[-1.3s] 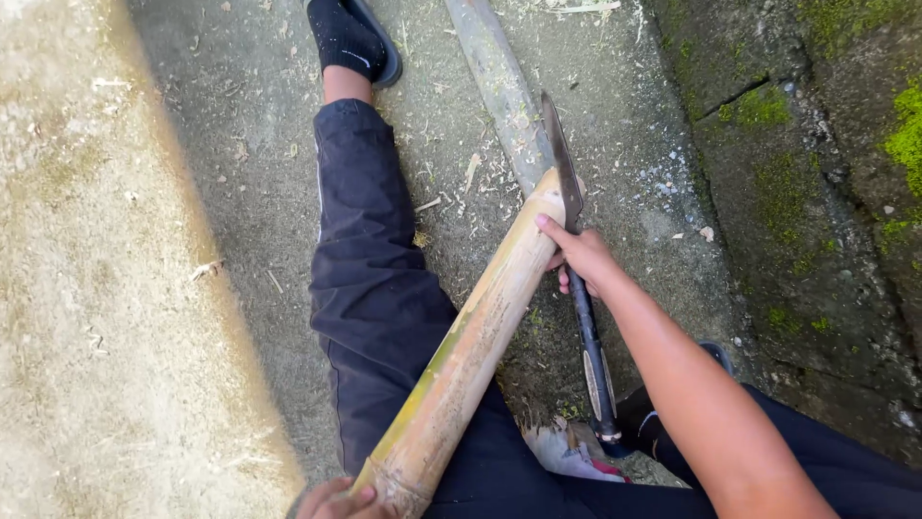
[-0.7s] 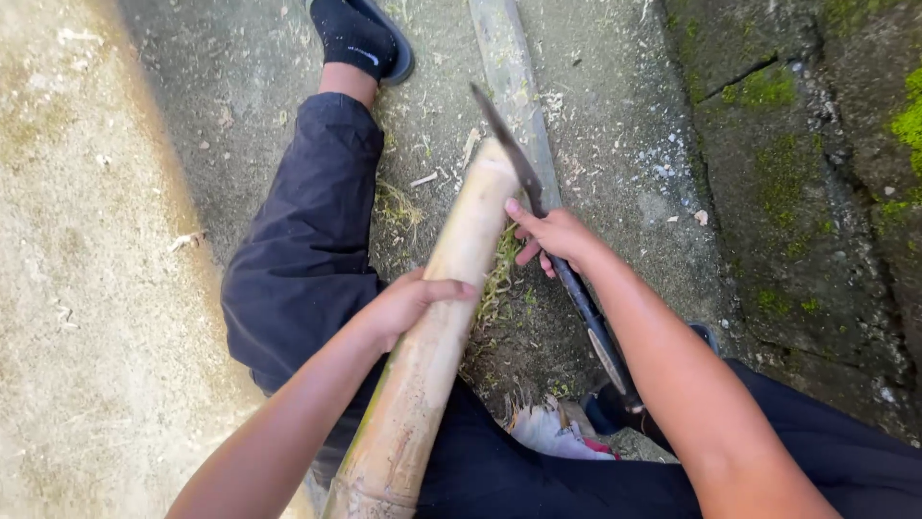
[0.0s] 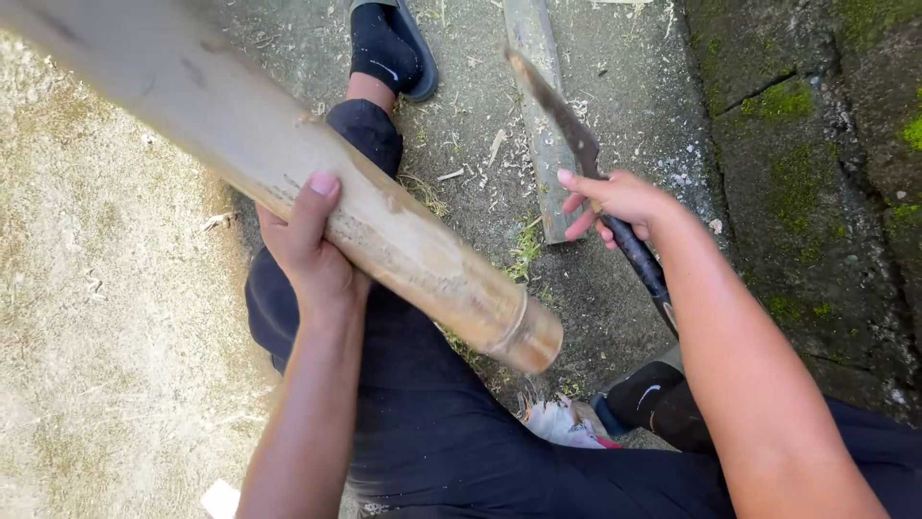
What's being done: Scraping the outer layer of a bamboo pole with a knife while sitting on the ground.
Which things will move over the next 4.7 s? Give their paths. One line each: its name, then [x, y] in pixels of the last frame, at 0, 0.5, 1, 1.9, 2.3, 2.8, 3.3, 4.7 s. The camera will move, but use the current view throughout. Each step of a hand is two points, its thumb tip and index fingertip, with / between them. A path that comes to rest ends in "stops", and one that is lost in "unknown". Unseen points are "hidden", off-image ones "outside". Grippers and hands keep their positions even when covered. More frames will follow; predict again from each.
thick bamboo pole: [274, 151] [358, 264] [407, 237] [424, 309] [432, 317] [495, 189] [492, 185] [453, 194]
long knife with black handle: [608, 205] [574, 229] [551, 222] [534, 252] [529, 251] [608, 174] [579, 203] [561, 222]
left hand: [334, 183]/[320, 149] [442, 239]/[375, 196] [389, 286]/[293, 228] [371, 426]/[331, 385] [381, 455]/[319, 410] [448, 294]/[384, 263] [435, 284]/[372, 246] [412, 313]/[384, 278]
right hand: [562, 176]/[571, 212] [550, 180]/[543, 205] [518, 200]/[521, 200] [505, 210]/[506, 239] [496, 207]/[501, 233] [579, 143]/[575, 175] [553, 196]/[573, 228] [563, 213]/[563, 258]

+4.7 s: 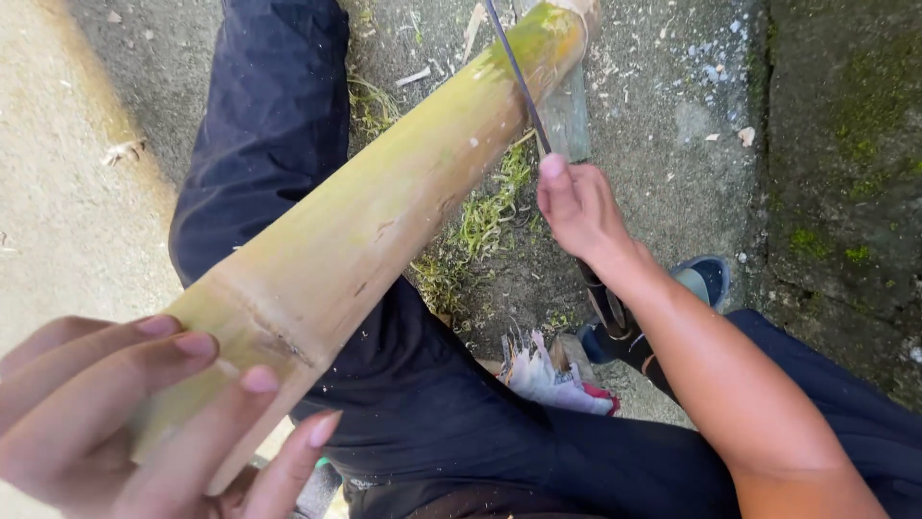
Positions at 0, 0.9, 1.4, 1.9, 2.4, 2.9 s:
thick bamboo pole: [382, 206] [404, 203] [402, 232] [396, 257] [387, 283] [407, 259]
long knife with black handle: [555, 170] [589, 150] [591, 157] [566, 169] [590, 146] [552, 165]
left hand: [329, 417]/[269, 391] [321, 391]/[287, 388] [326, 395]/[295, 400] [321, 410]/[280, 411] [307, 420]/[263, 420] [321, 414]/[276, 419]
right hand: [559, 166]/[555, 212] [560, 140]/[587, 187] [559, 156]/[584, 188] [552, 163]/[586, 209] [563, 151]/[588, 185] [550, 158]/[572, 187]

